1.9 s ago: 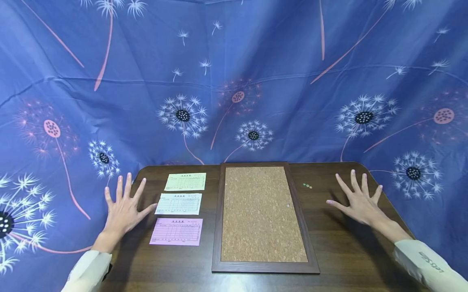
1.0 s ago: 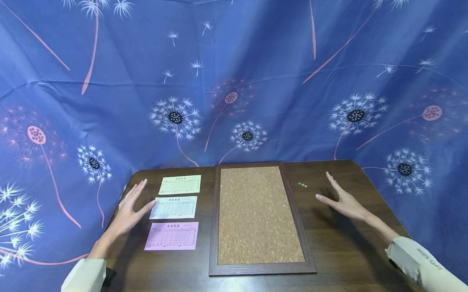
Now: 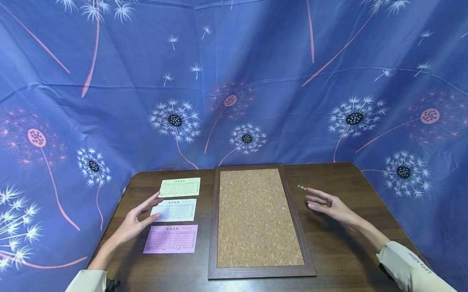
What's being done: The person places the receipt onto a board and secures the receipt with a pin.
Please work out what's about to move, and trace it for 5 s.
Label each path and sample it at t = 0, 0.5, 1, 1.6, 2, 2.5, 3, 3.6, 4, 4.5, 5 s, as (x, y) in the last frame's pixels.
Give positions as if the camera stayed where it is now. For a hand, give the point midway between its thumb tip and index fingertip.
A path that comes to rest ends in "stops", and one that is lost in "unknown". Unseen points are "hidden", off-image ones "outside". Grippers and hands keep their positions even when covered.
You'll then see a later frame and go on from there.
left hand: (161, 205) (163, 217) (157, 229) (153, 237) (153, 240) (154, 242) (155, 238) (157, 238) (154, 242) (152, 240) (152, 235)
right hand: (316, 198) (312, 212) (306, 220) (306, 221) (305, 221) (306, 221) (306, 221) (306, 222) (306, 222) (307, 222) (307, 217)

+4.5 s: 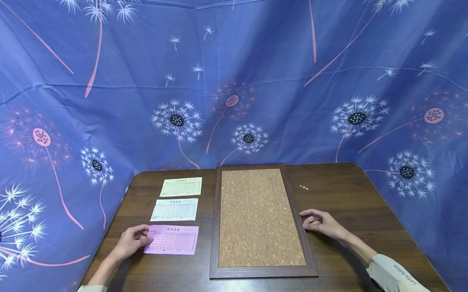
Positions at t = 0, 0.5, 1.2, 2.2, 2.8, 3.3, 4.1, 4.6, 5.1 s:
pink paper receipt: (172, 239) (171, 232) (188, 217) (230, 214) (235, 214) (242, 214) (246, 214) (247, 207) (247, 198)
left hand: (154, 239) (154, 234) (169, 220) (210, 213) (217, 213) (221, 215) (225, 213) (227, 205) (228, 197)
right hand: (308, 222) (309, 218) (297, 217) (266, 218) (267, 217) (273, 217) (276, 214) (279, 207) (278, 200)

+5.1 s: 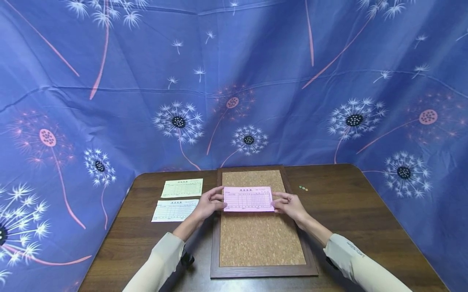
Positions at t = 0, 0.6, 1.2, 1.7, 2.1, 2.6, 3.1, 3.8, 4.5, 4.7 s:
pink paper receipt: (248, 199) (249, 192) (252, 184) (253, 180) (252, 180) (251, 181) stops
left hand: (229, 197) (231, 190) (234, 183) (235, 178) (235, 178) (235, 180) (235, 182) stops
right hand: (278, 200) (277, 192) (280, 185) (279, 180) (278, 180) (276, 179) (275, 181) stops

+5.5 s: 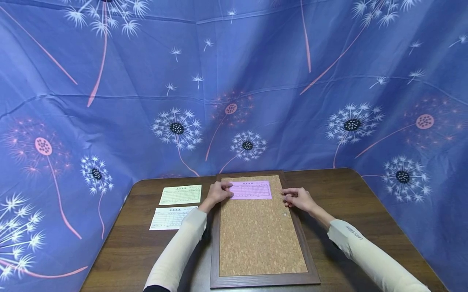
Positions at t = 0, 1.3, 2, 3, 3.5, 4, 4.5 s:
right hand: (288, 197) (315, 203) (317, 203) (311, 198) stops

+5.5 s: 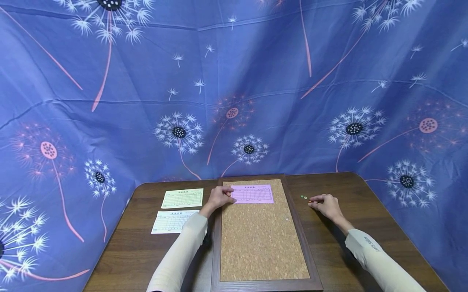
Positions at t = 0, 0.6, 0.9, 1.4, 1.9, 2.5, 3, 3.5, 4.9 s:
orange push pin: (309, 201) (309, 201) (307, 201) (308, 201) (307, 201) (300, 193) (286, 190) (278, 188) (256, 186)
right hand: (316, 204) (315, 204) (315, 204) (315, 204) (313, 204) (306, 196) (293, 192) (284, 189) (263, 185)

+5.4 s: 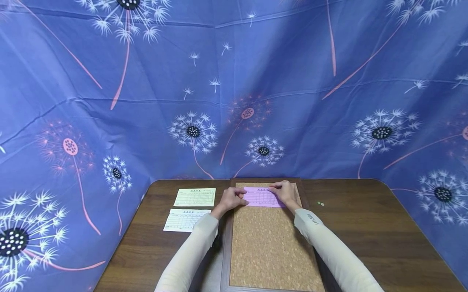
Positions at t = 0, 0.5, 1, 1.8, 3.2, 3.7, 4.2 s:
right hand: (275, 189) (274, 190) (275, 190) (275, 189) (276, 191) (278, 196) (291, 207)

